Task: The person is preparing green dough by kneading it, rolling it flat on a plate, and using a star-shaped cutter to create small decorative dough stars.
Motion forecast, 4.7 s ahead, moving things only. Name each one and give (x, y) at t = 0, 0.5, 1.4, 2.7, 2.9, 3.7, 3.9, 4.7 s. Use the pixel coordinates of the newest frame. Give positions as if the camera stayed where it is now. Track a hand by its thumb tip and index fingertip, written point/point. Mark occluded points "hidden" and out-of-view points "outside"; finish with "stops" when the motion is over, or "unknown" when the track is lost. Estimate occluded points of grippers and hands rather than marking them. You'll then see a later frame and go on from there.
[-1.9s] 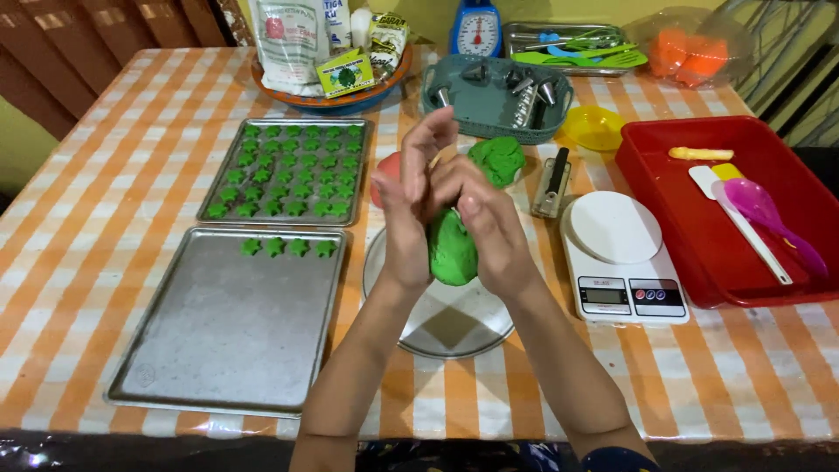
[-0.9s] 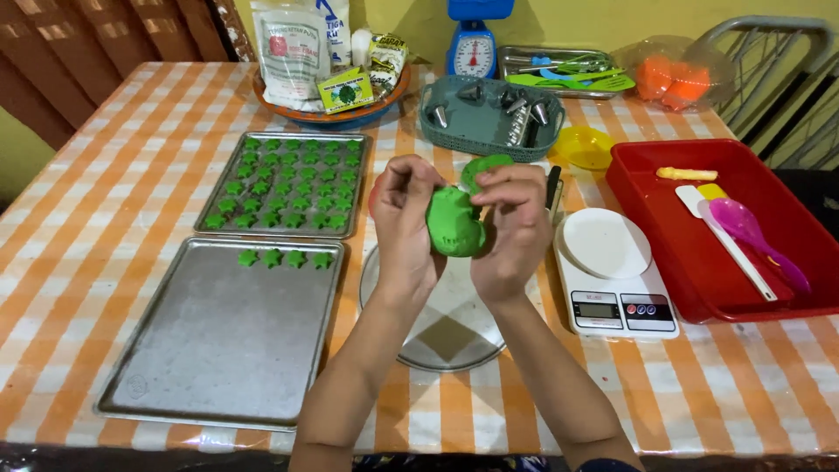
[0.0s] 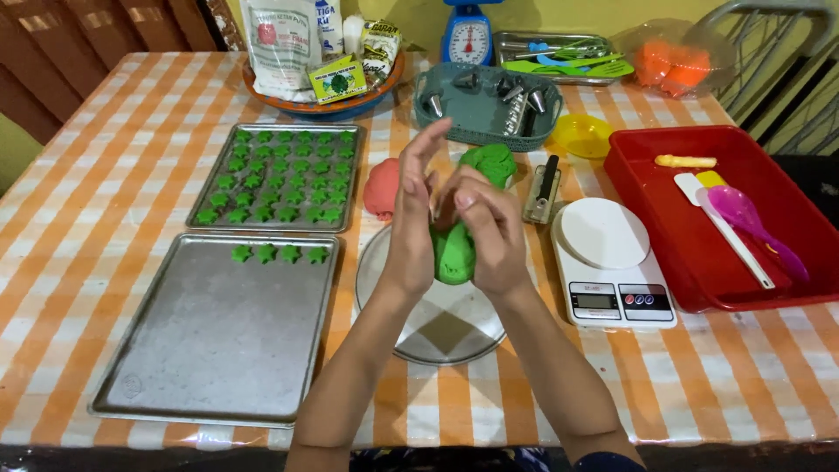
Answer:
smooth green dough ball: (454, 253) (484, 232) (441, 258) (456, 214) (461, 207) (453, 264) (449, 279) (452, 285)
left hand: (405, 183)/(446, 124) (498, 201)/(494, 193) (405, 195)/(428, 105) (446, 166)/(455, 128) (509, 196)/(508, 172) (429, 209)/(441, 183) (412, 286)/(399, 253) (425, 339)/(389, 292)
right hand: (457, 195)/(435, 225) (593, 180)/(498, 203) (428, 211)/(425, 228) (483, 162)/(519, 94) (495, 168)/(568, 102) (442, 215)/(431, 155) (424, 263)/(399, 243) (423, 319)/(420, 292)

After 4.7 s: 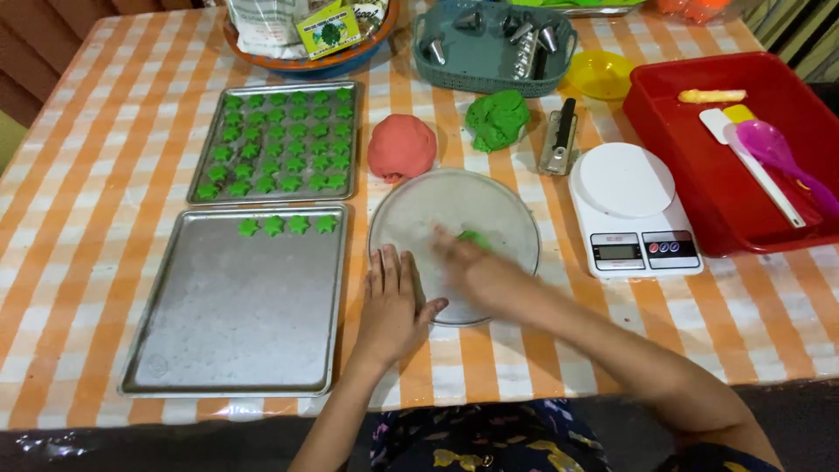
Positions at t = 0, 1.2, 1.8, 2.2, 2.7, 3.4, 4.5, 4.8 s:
smooth green dough ball: (472, 244) hidden hidden (475, 222) (457, 258) hidden (479, 224) (469, 227)
right hand: (444, 281)/(438, 253) (404, 270)/(408, 222) (393, 272)/(387, 219) (455, 193)/(467, 160) (441, 275)/(429, 226) (410, 307)/(398, 242) (455, 204)/(460, 157) (365, 255)/(359, 207)

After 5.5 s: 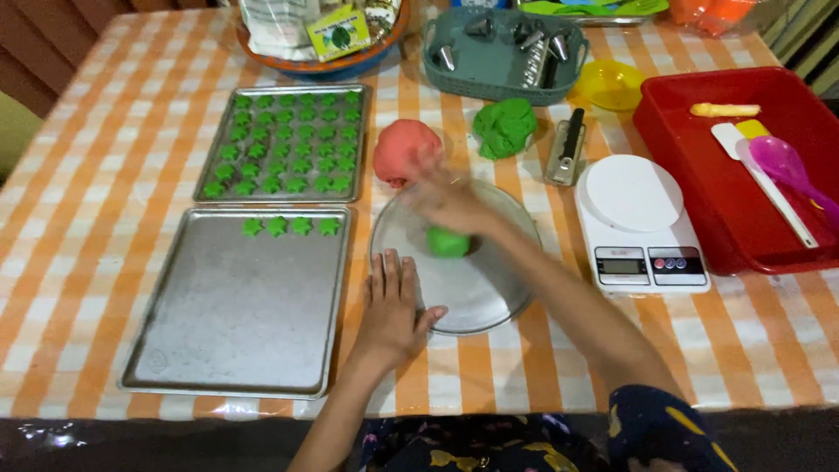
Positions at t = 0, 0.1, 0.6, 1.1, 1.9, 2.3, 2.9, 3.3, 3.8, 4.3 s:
smooth green dough ball: (448, 240) (437, 271) (477, 244) (466, 249) (446, 257) (452, 243) (460, 226) (455, 236) (450, 248) (449, 265)
right hand: (407, 206)/(400, 164) (382, 259)/(360, 219) (464, 221)/(468, 163) (441, 285)/(422, 248) (377, 296)/(359, 246) (395, 271)/(393, 225) (415, 176)/(427, 140) (422, 261)/(416, 222) (390, 224)/(386, 186) (443, 271)/(428, 231)

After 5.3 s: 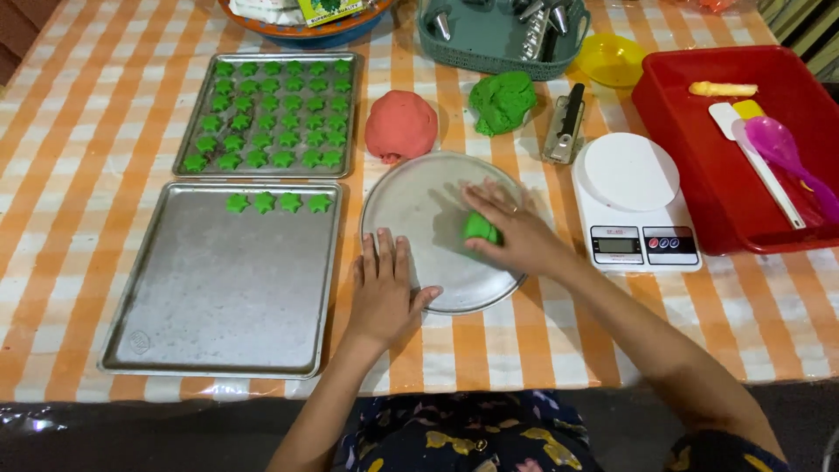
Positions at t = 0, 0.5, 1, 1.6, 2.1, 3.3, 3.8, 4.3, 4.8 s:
smooth green dough ball: (481, 229) (450, 227) (458, 224) (458, 224) (455, 212) (462, 203) (457, 209) (470, 209) (454, 221)
left hand: (437, 284)/(401, 241) (441, 286)/(401, 239) (462, 220)/(456, 195) (455, 213)/(445, 204) (443, 203)/(442, 189) (458, 213)/(455, 186) (441, 208)/(442, 182) (496, 257)/(459, 169) (470, 231)/(465, 187)
right hand: (461, 248)/(458, 190) (455, 189)/(427, 190) (464, 220)/(458, 196) (458, 244)/(455, 195) (463, 219)/(463, 188) (480, 214)/(466, 178) (462, 241)/(461, 174) (473, 205)/(476, 211) (470, 206)/(460, 243)

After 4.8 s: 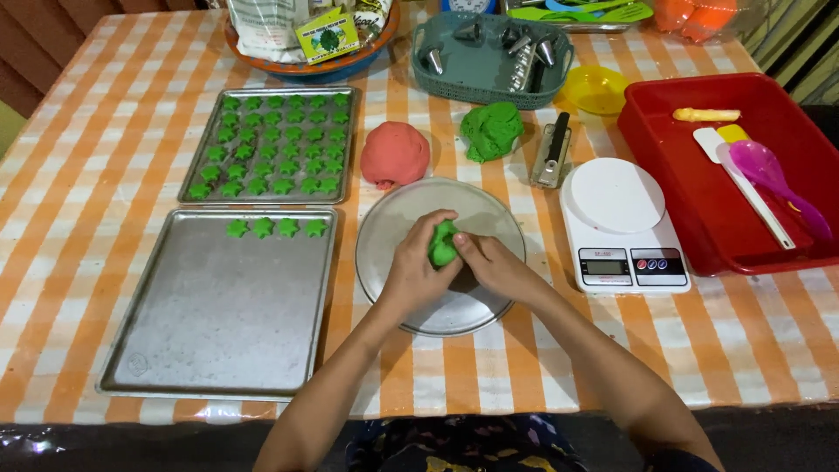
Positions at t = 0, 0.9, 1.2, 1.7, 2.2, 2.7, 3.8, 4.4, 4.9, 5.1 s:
smooth green dough ball: (444, 244) (442, 259) (446, 272) (452, 296) (454, 238) (482, 239) hidden (439, 234) (475, 252) (463, 236)
left hand: (460, 254)/(454, 212) (433, 224)/(440, 243) (433, 247)/(439, 199) (429, 233)/(453, 210) (437, 313)/(400, 260) (436, 312)/(401, 259) (437, 310)/(400, 261) (436, 314)/(400, 260) (436, 312)/(402, 261) (451, 299)/(419, 242)
right hand: (460, 229)/(452, 265) (441, 255)/(441, 253) (437, 255)/(427, 236) (449, 262)/(454, 279) (416, 187)/(408, 158) (458, 207)/(460, 174) (369, 251)/(367, 212) (375, 206)/(387, 165) (463, 238)/(460, 236) (470, 203)/(455, 211)

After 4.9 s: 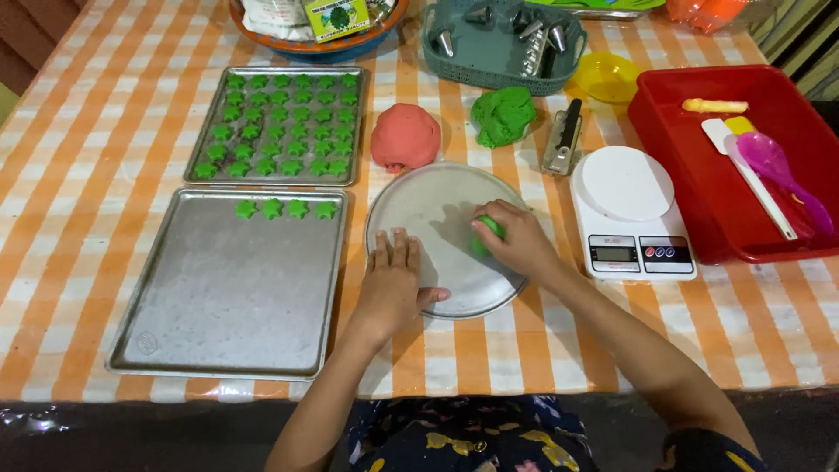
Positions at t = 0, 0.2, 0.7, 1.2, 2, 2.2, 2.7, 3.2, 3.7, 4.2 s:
smooth green dough ball: (485, 235) (475, 218) (450, 194) (433, 208) (450, 224) (451, 227) (436, 217) (453, 229) (452, 232) (453, 257)
left hand: (447, 294)/(412, 243) (465, 280)/(433, 223) (435, 194)/(435, 180) (413, 186)/(422, 185) (435, 193)/(448, 198) (452, 201)/(460, 205) (414, 185)/(428, 192) (469, 210)/(468, 201) (434, 195)/(453, 175) (416, 212)/(444, 178)
right hand: (473, 221)/(471, 219) (483, 184)/(467, 193) (461, 188)/(460, 170) (437, 218)/(450, 192) (450, 205)/(452, 165) (465, 193)/(441, 176) (438, 218)/(434, 185) (451, 210)/(441, 202) (456, 221)/(441, 208) (450, 226)/(428, 222)

